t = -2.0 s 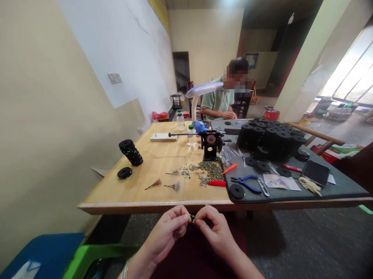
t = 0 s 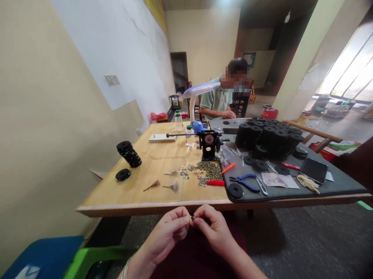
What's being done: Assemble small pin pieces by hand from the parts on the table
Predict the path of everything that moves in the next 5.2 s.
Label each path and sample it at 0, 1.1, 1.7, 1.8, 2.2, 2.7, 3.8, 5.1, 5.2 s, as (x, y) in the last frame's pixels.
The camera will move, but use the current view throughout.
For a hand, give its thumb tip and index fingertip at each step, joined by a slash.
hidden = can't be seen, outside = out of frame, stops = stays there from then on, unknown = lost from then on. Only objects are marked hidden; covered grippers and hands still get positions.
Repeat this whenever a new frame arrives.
black foam spool disc: (235, 190) (235, 190) (235, 190) (235, 190) (235, 190) (235, 190) (235, 190) (201, 209) (200, 210)
left hand: (191, 216)/(186, 224) (194, 220)/(188, 226) (192, 219)/(188, 225) (193, 220)/(188, 226) (194, 220)/(187, 227) (193, 216)/(187, 223) (197, 227)/(190, 235) (197, 223)/(196, 196) (197, 225)/(196, 197)
right hand: (194, 218)/(195, 225) (196, 221)/(196, 227) (198, 223)/(198, 228) (198, 223)/(197, 225) (194, 220)/(196, 226) (197, 219)/(196, 228) (209, 219)/(207, 220) (206, 206)/(202, 202) (204, 206)/(201, 202)

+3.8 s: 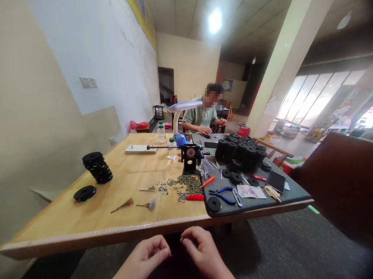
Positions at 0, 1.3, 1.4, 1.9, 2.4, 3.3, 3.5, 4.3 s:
black foam spool disc: (214, 205) (175, 228) (174, 230) (161, 214) (168, 242) (171, 236) (168, 221) (172, 248)
left hand: (173, 248)/(165, 260) (173, 242)/(175, 212) (173, 244)/(174, 213) (163, 224)/(164, 202) (168, 255)/(175, 225) (169, 247)/(173, 223) (169, 225)/(168, 211) (168, 255)/(174, 238)
right hand: (187, 238)/(184, 239) (184, 222)/(180, 218) (182, 223)/(179, 218) (169, 234)/(169, 245) (180, 214)/(182, 223) (178, 223)/(182, 232) (172, 238)/(178, 248) (184, 227)/(185, 236)

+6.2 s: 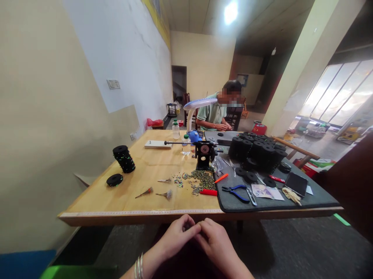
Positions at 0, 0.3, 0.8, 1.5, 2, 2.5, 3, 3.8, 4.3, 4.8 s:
black foam spool disc: (193, 231) (196, 231) (194, 232) (196, 234) (197, 235) (196, 238) (198, 238) (199, 237) (199, 240) (199, 241)
left hand: (199, 226)/(195, 229) (198, 230)/(194, 231) (192, 230)/(194, 222) (196, 237)/(196, 227) (197, 237)/(197, 228) (196, 239)/(196, 229) (201, 236)/(197, 231) (197, 239)/(197, 230) (199, 239)/(198, 232) (200, 241)/(198, 235)
right hand: (197, 233)/(196, 237) (197, 236)/(193, 229) (201, 225)/(202, 234) (202, 224)/(201, 230) (202, 224)/(204, 233) (201, 225)/(203, 232) (201, 230)/(201, 235) (202, 230)/(203, 236) (201, 229)/(202, 235) (200, 232)/(200, 239)

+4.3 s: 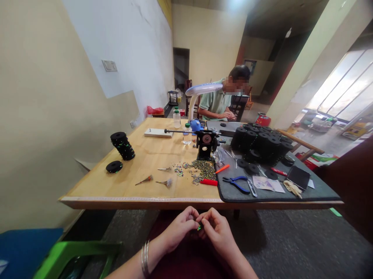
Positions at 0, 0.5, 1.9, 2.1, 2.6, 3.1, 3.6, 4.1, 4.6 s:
black foam spool disc: (198, 227) (198, 228) (182, 218) (180, 218) (177, 219) (176, 217) (176, 216) (175, 218) (175, 221)
left hand: (198, 227)/(197, 220) (199, 228)/(197, 223) (181, 218)/(177, 217) (178, 219)/(175, 217) (176, 219)/(173, 216) (174, 218)/(171, 215) (174, 216)/(172, 214) (178, 219)/(174, 216) (179, 221)/(175, 218)
right hand: (201, 217)/(201, 223) (199, 220)/(200, 226) (195, 192)/(193, 194) (190, 182)/(188, 183) (186, 173)/(186, 174) (183, 171)/(184, 173) (192, 188)/(192, 194) (182, 214)/(182, 222) (182, 216)/(182, 224)

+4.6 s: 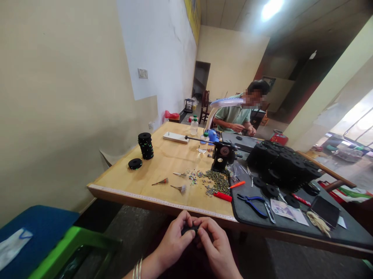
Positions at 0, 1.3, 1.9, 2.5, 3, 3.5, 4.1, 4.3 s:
black foam spool disc: (191, 232) (193, 233) (193, 235) (194, 238) (195, 237) (198, 238) stops
left hand: (194, 233)/(189, 228) (198, 237)/(192, 230) (196, 238)/(192, 232) (200, 244)/(194, 236) (198, 243)/(193, 232) (198, 246)/(195, 232) (201, 237)/(196, 230) (203, 233)/(195, 231)
right hand: (199, 228)/(198, 237) (201, 233)/(202, 241) (202, 237)/(203, 245) (202, 238)/(206, 249) (204, 235)/(206, 239) (202, 230)/(204, 235) (204, 234)/(205, 243) (202, 236)/(203, 244)

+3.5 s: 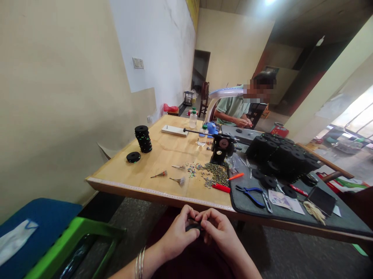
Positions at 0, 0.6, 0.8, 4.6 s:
black foam spool disc: (195, 228) (197, 228) (196, 230) (135, 155)
left hand: (196, 234)/(194, 221) (199, 226)/(195, 220) (201, 223)/(193, 221) (221, 224)/(220, 224)
right hand: (200, 220)/(202, 224) (202, 224)/(202, 231) (200, 226)/(200, 233) (238, 222)/(241, 221)

